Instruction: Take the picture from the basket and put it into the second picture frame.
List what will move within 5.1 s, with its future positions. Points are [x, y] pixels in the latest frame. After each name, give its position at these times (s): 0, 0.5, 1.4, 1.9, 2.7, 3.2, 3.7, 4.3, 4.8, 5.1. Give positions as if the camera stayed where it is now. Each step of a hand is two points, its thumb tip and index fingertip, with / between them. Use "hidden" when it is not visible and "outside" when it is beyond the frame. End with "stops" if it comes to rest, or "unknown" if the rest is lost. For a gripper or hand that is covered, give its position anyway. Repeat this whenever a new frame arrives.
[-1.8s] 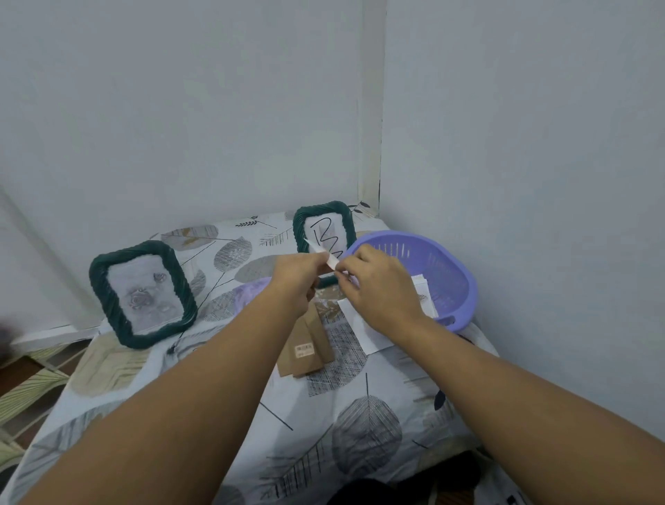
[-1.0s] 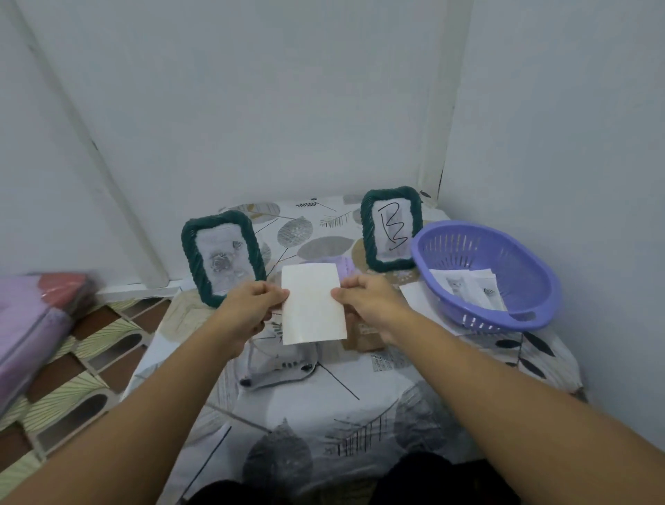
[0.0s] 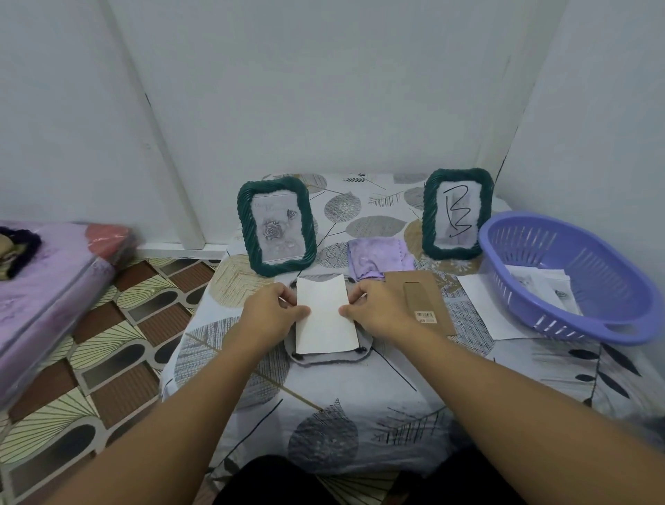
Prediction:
brown cardboard frame backing: [419, 302] [419, 302] [419, 302] [419, 302] [416, 303] [372, 283] [329, 305] [326, 313] stops
left hand: [307, 307]/[296, 304] [311, 309]/[299, 295] [314, 310]/[300, 295] [293, 290]/[284, 293] [299, 303]/[287, 307] [303, 276]/[299, 284] [305, 295]/[302, 305] [302, 301]/[299, 311] stops
right hand: [341, 310]/[349, 306] [342, 312]/[351, 290] [343, 309]/[348, 292] [362, 285]/[364, 286] [401, 311]/[448, 284] [354, 288]/[386, 267] [346, 290]/[341, 288] [342, 302]/[350, 290] stops

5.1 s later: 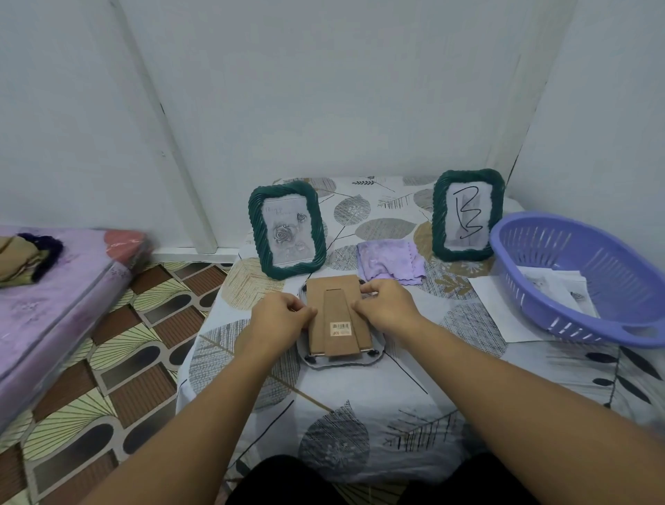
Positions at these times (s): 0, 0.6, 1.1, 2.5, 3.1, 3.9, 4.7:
left hand: [314, 305]/[310, 317] [316, 309]/[307, 319] [322, 311]/[308, 309] [325, 301]/[307, 286] stops
right hand: [352, 300]/[359, 288] [356, 305]/[355, 305] [353, 309]/[362, 293] [352, 311]/[364, 281] stops

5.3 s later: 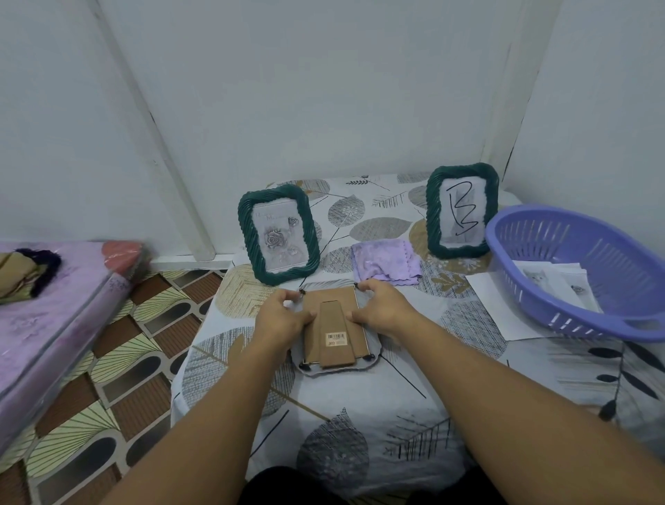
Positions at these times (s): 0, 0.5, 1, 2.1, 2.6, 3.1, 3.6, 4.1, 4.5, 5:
left hand: [315, 307]/[302, 295] [316, 308]/[304, 298] [316, 308]/[304, 297] [306, 365]/[311, 364] [310, 364]/[309, 365] [307, 352]/[307, 357] [329, 355]/[328, 340] [330, 357]/[329, 345] stops
right hand: [348, 315]/[359, 285] [347, 315]/[358, 285] [349, 315]/[352, 284] [341, 349]/[336, 334] [337, 357]/[337, 341] [336, 357]/[337, 342] [349, 348]/[345, 336] [359, 352]/[364, 340] [361, 352]/[368, 347] [359, 354]/[367, 346]

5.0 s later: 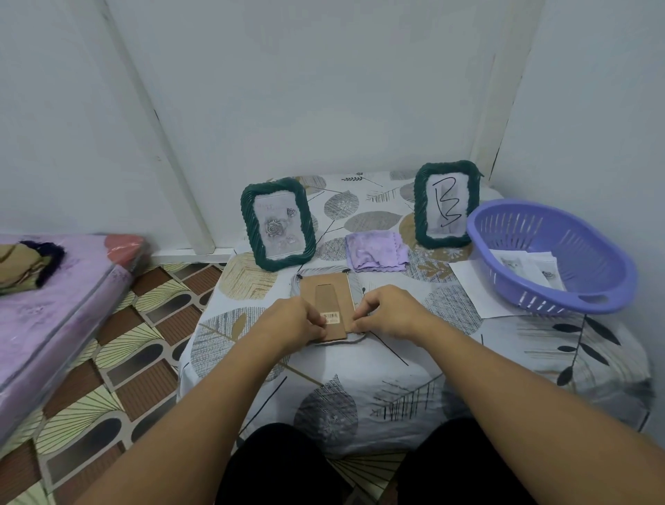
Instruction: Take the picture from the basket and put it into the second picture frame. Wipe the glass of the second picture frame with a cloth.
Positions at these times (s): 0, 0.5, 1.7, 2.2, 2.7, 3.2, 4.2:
paper picture with leaf print: hidden hidden hidden hidden [351, 284] [341, 288] [327, 272]
brown cardboard frame backing: [327, 305] [327, 305] [327, 305] [347, 292] hidden hidden hidden
gray picture frame: [328, 307] [328, 307] [329, 304] [343, 288] [353, 286] [341, 290] [326, 272]
left hand: [324, 332]/[324, 324] [321, 294]/[309, 287] [296, 304]/[293, 304] [331, 281]/[325, 266] [349, 282]/[350, 265] [318, 289]/[326, 286] [308, 270]/[314, 264]
right hand: [350, 329]/[358, 323] [350, 279]/[341, 265] [345, 288]/[344, 282] [331, 244]/[327, 261] [365, 260]/[357, 252] [368, 264]/[355, 261] [376, 259]/[369, 224]

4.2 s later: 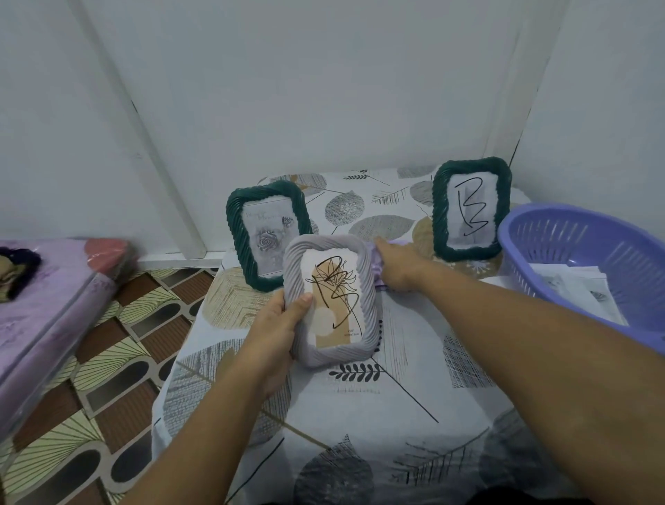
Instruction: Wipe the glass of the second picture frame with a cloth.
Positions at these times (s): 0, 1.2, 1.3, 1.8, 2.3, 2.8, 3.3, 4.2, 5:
lilac cloth: [380, 264] [401, 273] [399, 274] [357, 283] [337, 298] [327, 301] [320, 308] [342, 336] [349, 340]
left hand: [309, 296]/[316, 287] [316, 299]/[322, 288] [317, 300]/[324, 288] [324, 312]/[331, 289] [321, 319]/[326, 293] [320, 323]/[326, 296] [318, 329]/[322, 299] [319, 330]/[323, 304] [318, 330]/[322, 305]
right hand: [388, 274]/[378, 232] [397, 249]/[401, 244] [394, 248]/[395, 249] [359, 279]/[346, 263] [335, 292]/[329, 287] [328, 286]/[327, 283] [322, 295]/[322, 292] [339, 324]/[338, 318] [347, 331]/[344, 325]

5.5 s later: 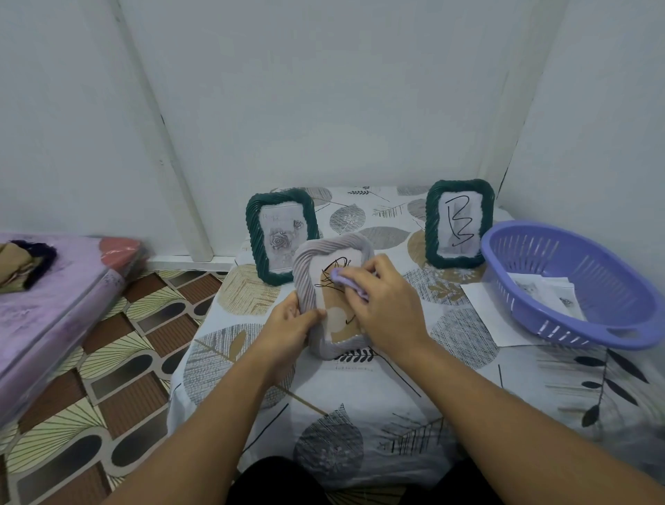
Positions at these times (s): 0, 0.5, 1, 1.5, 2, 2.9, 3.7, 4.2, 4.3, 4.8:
lilac cloth: [346, 279] [334, 271] [331, 276] [344, 270] [337, 269] [355, 275] [360, 285] [359, 294] [360, 293] [361, 305]
right hand: [344, 281]/[338, 271] [335, 271]/[332, 267] [331, 277]/[329, 272] [345, 269]/[342, 265] [336, 271]/[333, 267] [353, 265]/[350, 261] [361, 280]/[358, 272] [357, 293]/[352, 289] [358, 289]/[357, 285] [356, 302]/[356, 296]

